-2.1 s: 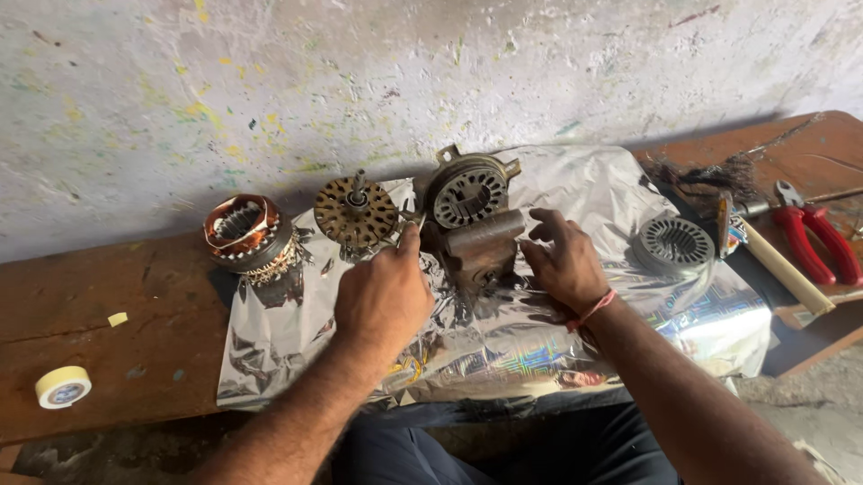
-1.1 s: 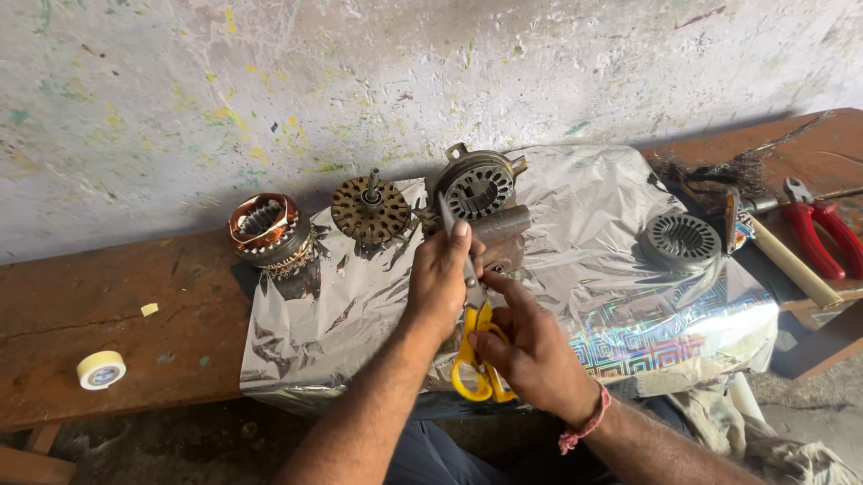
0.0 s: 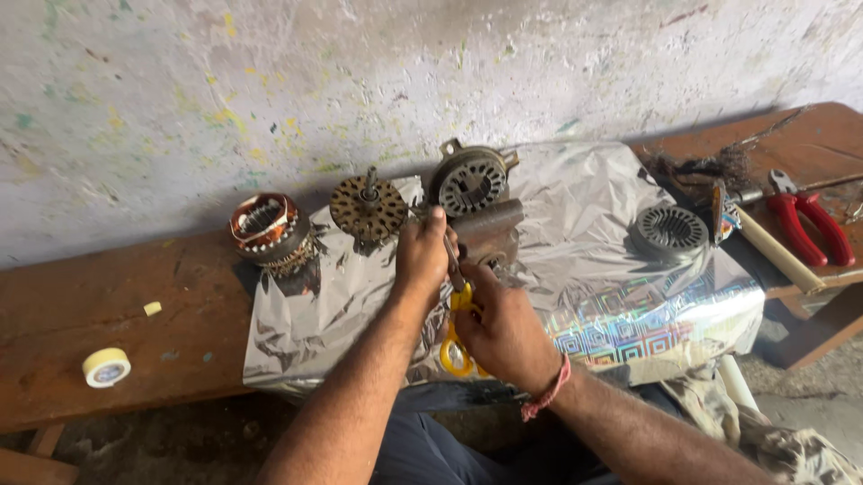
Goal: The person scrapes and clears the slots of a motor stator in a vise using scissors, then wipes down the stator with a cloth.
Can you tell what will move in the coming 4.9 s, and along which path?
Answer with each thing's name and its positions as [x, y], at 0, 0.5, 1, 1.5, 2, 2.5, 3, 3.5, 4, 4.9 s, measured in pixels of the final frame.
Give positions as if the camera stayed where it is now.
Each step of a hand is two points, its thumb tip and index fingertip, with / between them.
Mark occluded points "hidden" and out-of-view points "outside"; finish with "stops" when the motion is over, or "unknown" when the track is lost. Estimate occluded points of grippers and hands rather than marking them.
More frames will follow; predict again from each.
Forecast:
yellow-handled scissors: [457, 286] [431, 291] [411, 273] [371, 238] [363, 216] [349, 225] [363, 244] [382, 273] [367, 242] [404, 294]
left hand: [437, 214]/[449, 242] [436, 259]/[440, 270] [429, 247]/[416, 169] [383, 248]/[407, 192] [409, 201]/[429, 159] [396, 200]/[417, 159] [392, 231]/[412, 179] [401, 273]/[407, 216] [397, 228]/[407, 181] [430, 277]/[428, 236]
right hand: [464, 314]/[459, 271] [464, 336]/[464, 294] [527, 259]/[532, 233] stops

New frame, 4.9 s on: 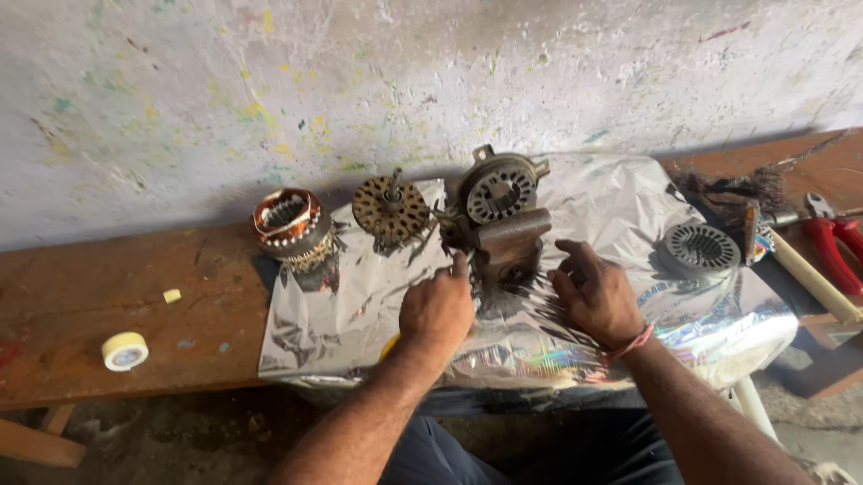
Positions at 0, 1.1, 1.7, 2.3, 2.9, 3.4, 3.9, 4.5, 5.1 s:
yellow-handled scissors: [427, 303] [439, 299] [545, 331] [669, 183] [642, 191] [650, 179] [634, 164] [628, 175] [617, 233]
left hand: [454, 287]/[455, 246] [454, 288]/[449, 247] [515, 279]/[513, 284] [457, 254]/[415, 210] [475, 262]/[434, 215] stops
right hand: [555, 277]/[560, 247] [560, 278]/[565, 249] [531, 337]/[521, 305] [584, 176]/[561, 166] [580, 187]/[557, 172] [574, 175]/[555, 160] [558, 165]/[539, 157] [567, 174]/[545, 158] [565, 209]/[555, 197]

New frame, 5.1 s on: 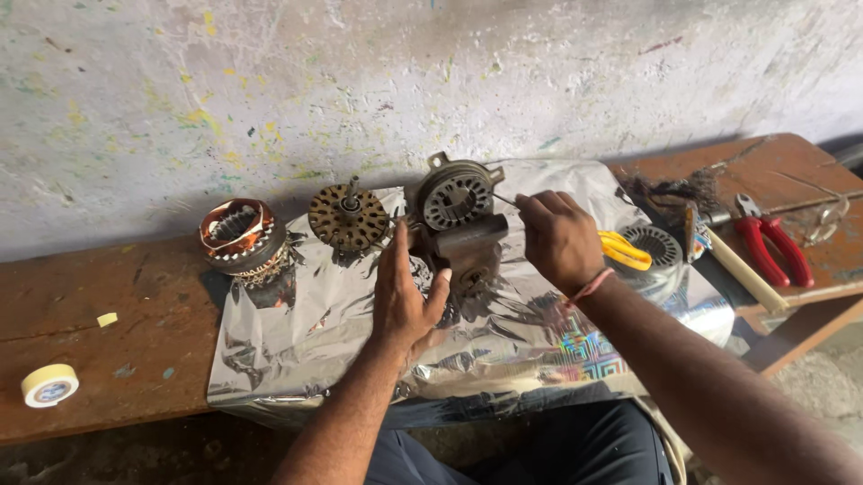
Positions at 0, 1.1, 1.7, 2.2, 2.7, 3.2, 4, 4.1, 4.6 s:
yellow-handled scissors: [573, 232] [603, 196] [604, 226] [604, 225] [590, 223] [571, 220] stops
stained cream cloth: [681, 447] [681, 447] [681, 447] [681, 447] [681, 447] [681, 447] [681, 447] [681, 447] [723, 426]
right hand: [524, 211]/[514, 200] [540, 189]/[528, 187] [547, 206]/[527, 193] [547, 222]/[529, 206] [547, 215]/[528, 198] [636, 223]/[643, 195] [636, 400]/[622, 380] [639, 399]/[625, 379] [637, 394]/[621, 373]

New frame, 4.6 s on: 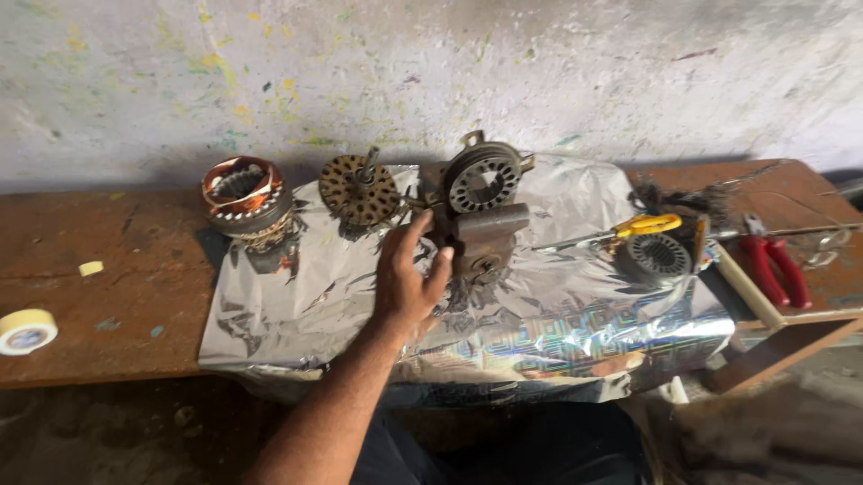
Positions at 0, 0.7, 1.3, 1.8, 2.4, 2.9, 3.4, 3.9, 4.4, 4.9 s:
stained cream cloth: [742, 438] [562, 302] [541, 309] [541, 296] [498, 272] [530, 282] [517, 282] [506, 260] [510, 286] [516, 272]
left hand: [446, 254]/[426, 215] [451, 213]/[424, 177] [453, 208]/[436, 178] [426, 165]/[460, 181] [457, 189]/[453, 174] [424, 163]/[461, 171] [421, 167]/[461, 176] [423, 165]/[465, 170] [417, 168]/[455, 173] [413, 166]/[449, 173]
right hand: [634, 400]/[617, 379] [514, 191]/[499, 143] [484, 169]/[477, 151] [470, 188]/[466, 166] [439, 189]/[430, 160] [464, 205]/[455, 156] [514, 186]/[509, 162] [486, 167]/[481, 145] [494, 179]/[486, 153] [467, 192]/[459, 150]

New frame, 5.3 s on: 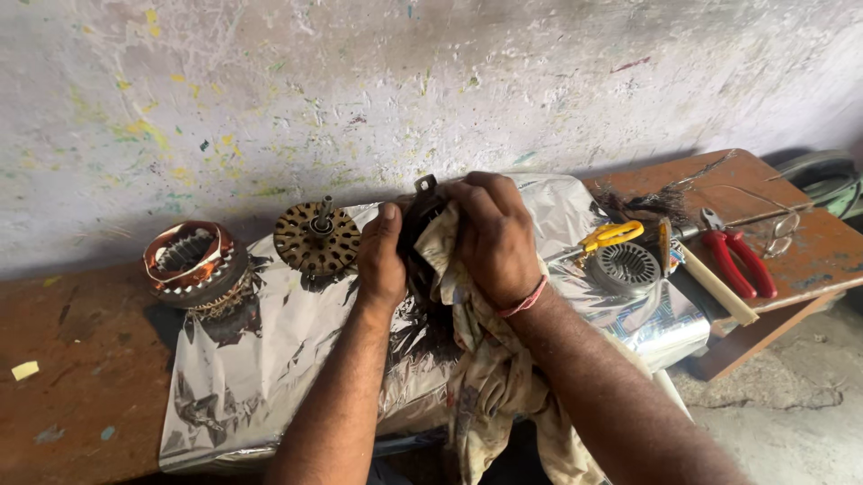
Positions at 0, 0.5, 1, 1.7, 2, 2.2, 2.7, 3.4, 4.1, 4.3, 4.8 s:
stained cream cloth: [502, 364] [524, 362] [514, 355] [507, 381] [530, 368] [520, 366] [528, 373] [525, 379] [506, 376] [492, 365] [522, 386]
left hand: [384, 210]/[425, 209] [393, 206]/[426, 203] [391, 206]/[429, 209] [383, 206]/[420, 217] [378, 206]/[416, 217] [378, 209]/[417, 209] [367, 217]/[424, 210] [359, 222]/[423, 211] [350, 217]/[415, 204] [361, 215]/[426, 201] [353, 214]/[421, 210]
right hand: [458, 207]/[446, 189] [477, 202]/[464, 180] [467, 216]/[459, 183] [484, 231]/[482, 233] [522, 221]/[507, 211] [511, 189]/[507, 180] [414, 254]/[405, 229] [472, 224]/[464, 198] [412, 248]/[410, 217] [459, 212]/[473, 196] [404, 269]/[398, 234]

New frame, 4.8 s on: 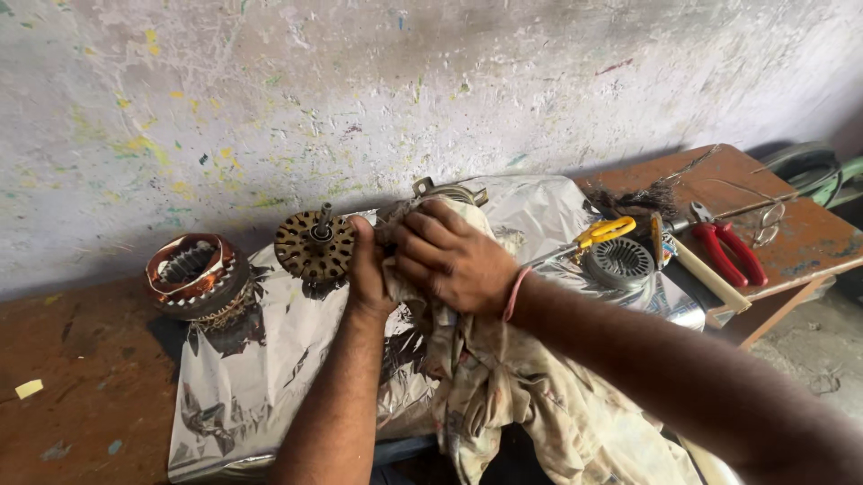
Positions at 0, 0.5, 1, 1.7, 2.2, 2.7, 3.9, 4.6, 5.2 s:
dark motor stator with mounting tabs: [442, 213] [442, 213] [442, 213] [442, 213] [442, 213] [442, 213] [475, 132] [470, 211] [468, 200]
stained cream cloth: [519, 370] [484, 363] [530, 384] [515, 379] [539, 383] [526, 381] [532, 378] [530, 378] [537, 379]
left hand: [351, 219]/[416, 212] [352, 218]/[420, 204] [339, 219]/[404, 215] [368, 219]/[432, 200] [345, 226]/[389, 243] [346, 207]/[403, 198] [499, 91]/[471, 101] [449, 151]/[457, 166] [491, 202]/[463, 200]
right hand: [402, 268]/[394, 234] [463, 212]/[471, 198] [415, 285]/[392, 261] [443, 212]/[451, 187] [413, 275]/[398, 248] [498, 235]/[493, 228] [527, 268]/[526, 267] stops

